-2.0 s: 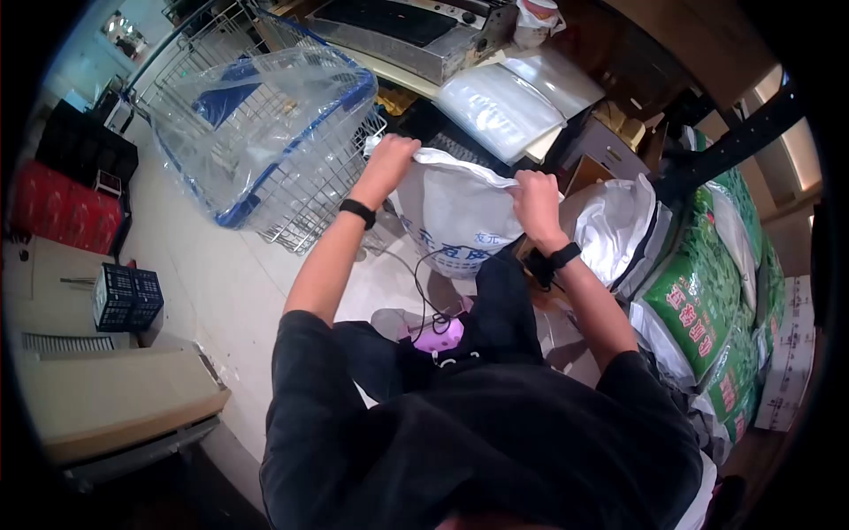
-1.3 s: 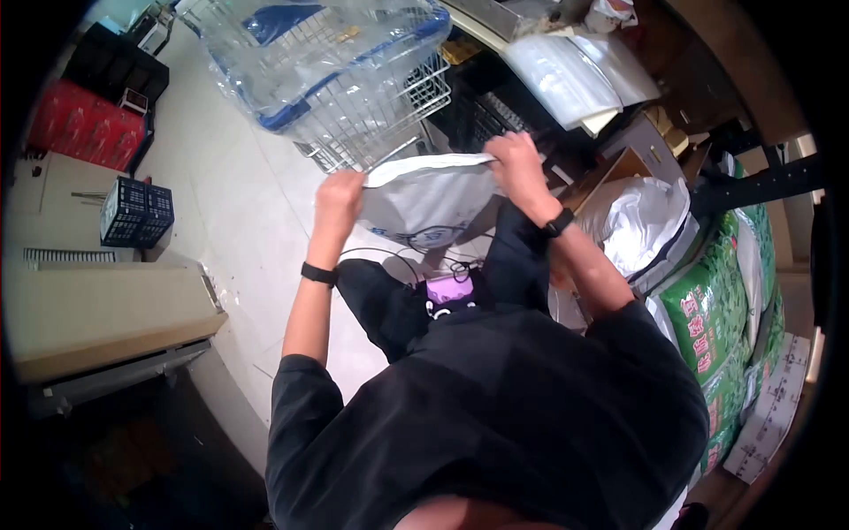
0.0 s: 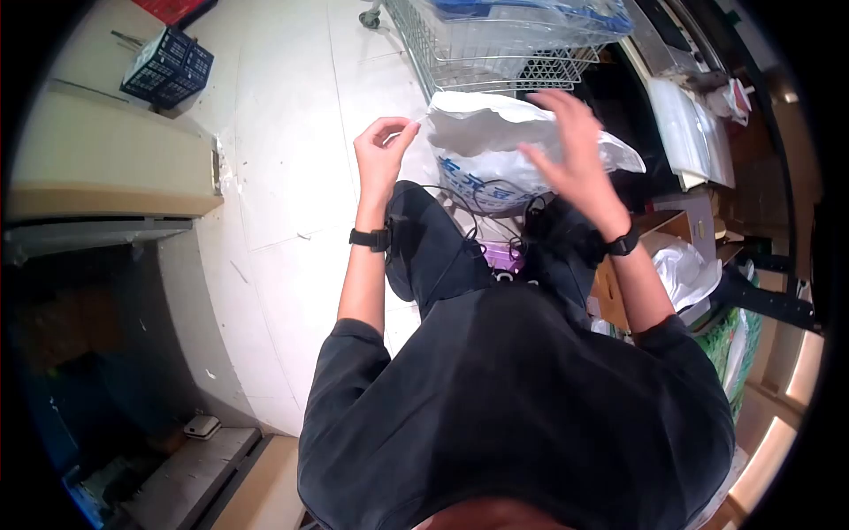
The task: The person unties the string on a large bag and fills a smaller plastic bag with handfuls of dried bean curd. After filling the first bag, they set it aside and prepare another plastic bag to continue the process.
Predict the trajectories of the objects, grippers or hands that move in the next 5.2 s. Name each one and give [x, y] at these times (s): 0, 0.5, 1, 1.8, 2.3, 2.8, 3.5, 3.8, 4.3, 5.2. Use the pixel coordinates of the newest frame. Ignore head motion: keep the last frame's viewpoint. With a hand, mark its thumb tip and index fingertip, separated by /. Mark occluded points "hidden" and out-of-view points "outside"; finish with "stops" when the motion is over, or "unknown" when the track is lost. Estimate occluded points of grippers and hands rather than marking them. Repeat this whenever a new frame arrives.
large white woven sack: [501, 148] [475, 140] [532, 123] [540, 128] [534, 125] [527, 122] [522, 123] stops
thin white string: hidden hidden [441, 104] [447, 107] [446, 116] [458, 136] stops
left hand: [415, 124]/[411, 119] [426, 111]/[414, 93] [438, 110]/[435, 103] [443, 112]/[439, 103] [438, 123]/[437, 117] [456, 146]/[453, 137] [455, 144]/[464, 142] stops
right hand: [526, 144]/[537, 94] [443, 97]/[448, 96] [452, 98]/[448, 101] [459, 104]/[456, 103] [460, 114]/[456, 110] [470, 128]/[465, 124] [480, 139]/[470, 129] stops

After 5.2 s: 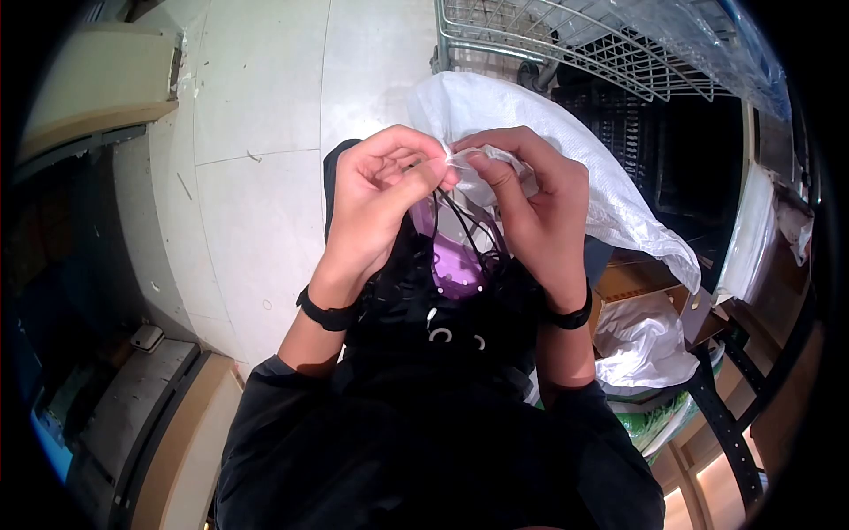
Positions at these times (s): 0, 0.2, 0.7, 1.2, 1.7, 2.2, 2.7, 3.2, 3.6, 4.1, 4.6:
large white woven sack: [560, 138] [560, 138] [563, 132] [543, 157] [518, 177] [523, 159] [591, 159] [590, 158] [590, 159] [554, 166] [553, 167]
thin white string: [450, 155] [450, 154] [452, 150] [439, 138] [438, 130] [442, 131] [444, 137] [438, 132] [437, 139] [438, 152] [445, 140]
left hand: [441, 162]/[445, 153] [439, 163]/[445, 155] [448, 164]/[446, 154] [431, 144]/[427, 136] [429, 137]/[423, 133] [435, 136]/[432, 128] [441, 139]/[437, 132] [423, 136]/[424, 125] [432, 146]/[429, 133] [432, 157]/[431, 141] [428, 147]/[428, 131]
right hand: [478, 156]/[471, 144] [477, 157]/[470, 145] [473, 155]/[472, 139] [458, 143]/[458, 128] [450, 128]/[451, 119] [462, 138]/[463, 126] [456, 143]/[460, 131] [449, 140]/[450, 131] [448, 145]/[445, 134] [452, 155]/[459, 145] [462, 142]/[460, 131]

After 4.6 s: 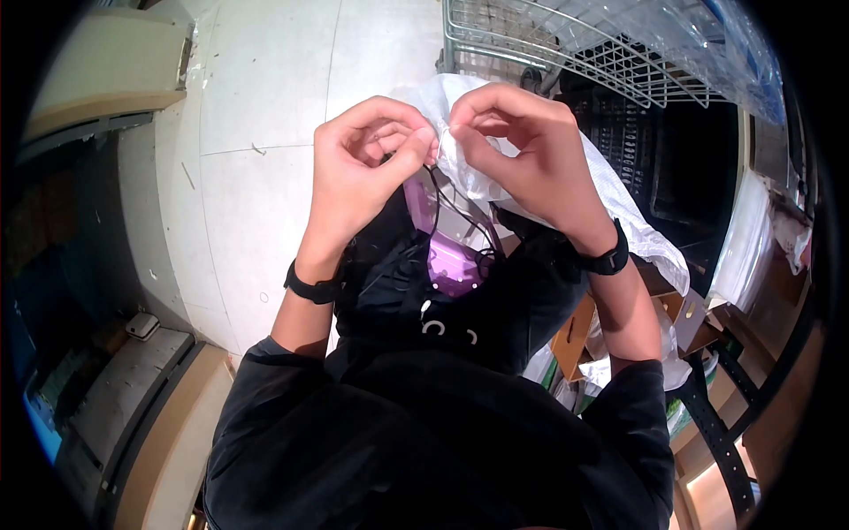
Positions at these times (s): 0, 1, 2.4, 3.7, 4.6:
large white woven sack: [544, 159] [561, 159] [522, 186] [516, 176] [517, 184]

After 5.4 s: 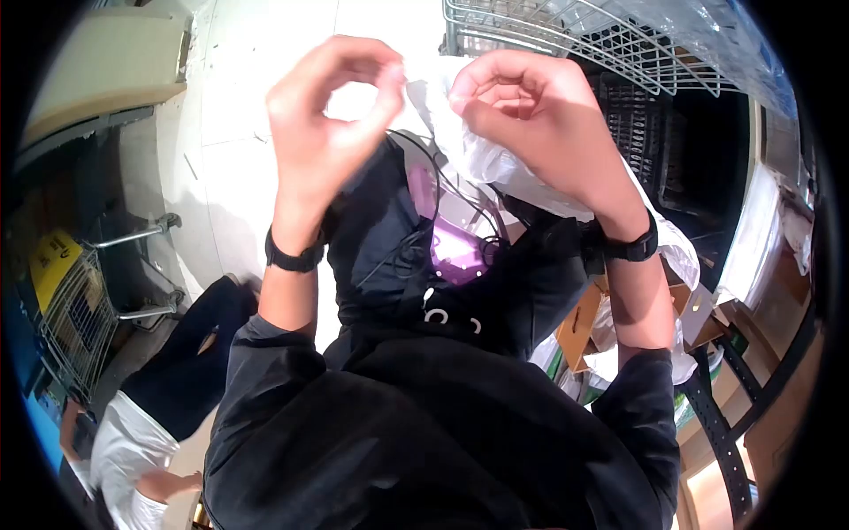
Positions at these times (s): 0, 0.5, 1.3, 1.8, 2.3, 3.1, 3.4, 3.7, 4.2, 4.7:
thin white string: [427, 82] [449, 98] [444, 99] [445, 95] [450, 96] [451, 113] [453, 121] [454, 127] [456, 131] [454, 136]
left hand: [397, 69]/[393, 55] [432, 104]/[433, 90] [427, 114]/[439, 102] [412, 104]/[416, 96] [428, 104]/[429, 90] [438, 120]/[441, 109] [438, 119]/[451, 120] [436, 133]/[449, 126] stops
right hand: [464, 114]/[458, 101] [463, 110]/[458, 95] [459, 112]/[457, 91] [469, 111]/[469, 93] [467, 110]/[470, 95] [466, 116]/[473, 99] [473, 124]/[481, 117] [475, 131]/[483, 122] [480, 135]/[491, 126] [474, 139]/[463, 129]

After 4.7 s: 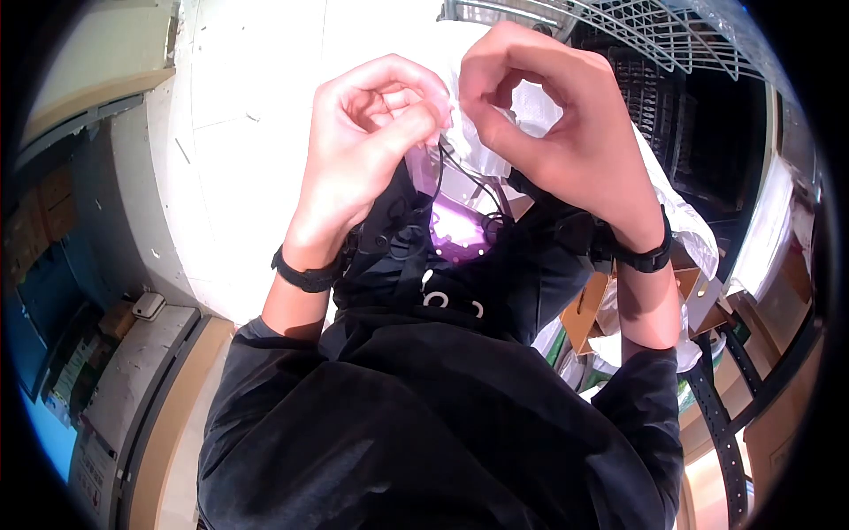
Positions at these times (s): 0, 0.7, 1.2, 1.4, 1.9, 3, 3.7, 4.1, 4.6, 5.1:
large white woven sack: [524, 126] [524, 126] [531, 123] [537, 121] [531, 128] [535, 123] [544, 117] [535, 124] [545, 116] [545, 108]
thin white string: [455, 103] [458, 102] [458, 81] [461, 84] [455, 80] [463, 73] stops
left hand: [437, 107]/[447, 97] [444, 114]/[445, 103] [446, 89]/[452, 83] [451, 96]/[455, 87] [447, 91]/[451, 81] [459, 86]/[454, 73] [456, 81]/[466, 78] [459, 83]/[466, 74] [461, 78]/[468, 69] [460, 73]/[464, 68]
right hand: [478, 106]/[466, 95] [480, 108]/[471, 86] [474, 94]/[468, 73] [478, 89]/[470, 67] [483, 96]/[475, 83] [482, 89]/[474, 70] [493, 76]/[484, 60] [487, 85]/[484, 71] [486, 71]/[494, 60] [481, 77]/[485, 63]

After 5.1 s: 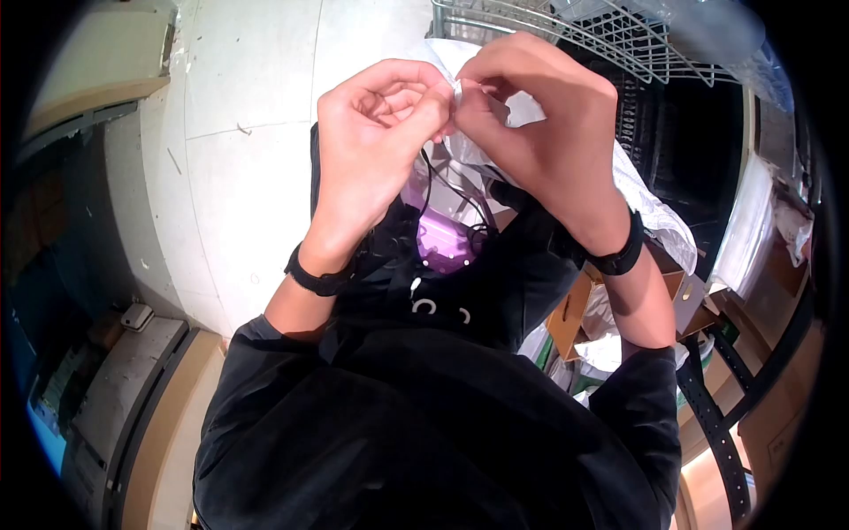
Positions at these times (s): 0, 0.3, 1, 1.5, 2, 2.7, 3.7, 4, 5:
large white woven sack: [527, 122] [524, 127] [519, 139] [516, 151] [528, 130] stops
thin white string: [455, 90] [457, 89] [448, 88] [429, 79] [450, 10] hidden hidden hidden hidden
left hand: [448, 90]/[452, 85] [450, 90]/[454, 87] [440, 97]/[444, 91] [436, 96]/[441, 93] [424, 46]/[445, 13] [625, 156]/[671, 91] unknown
right hand: [466, 94]/[470, 81] [472, 91]/[473, 75] [478, 84]/[463, 73] [450, 82]/[450, 78] [479, 5]/outside unknown

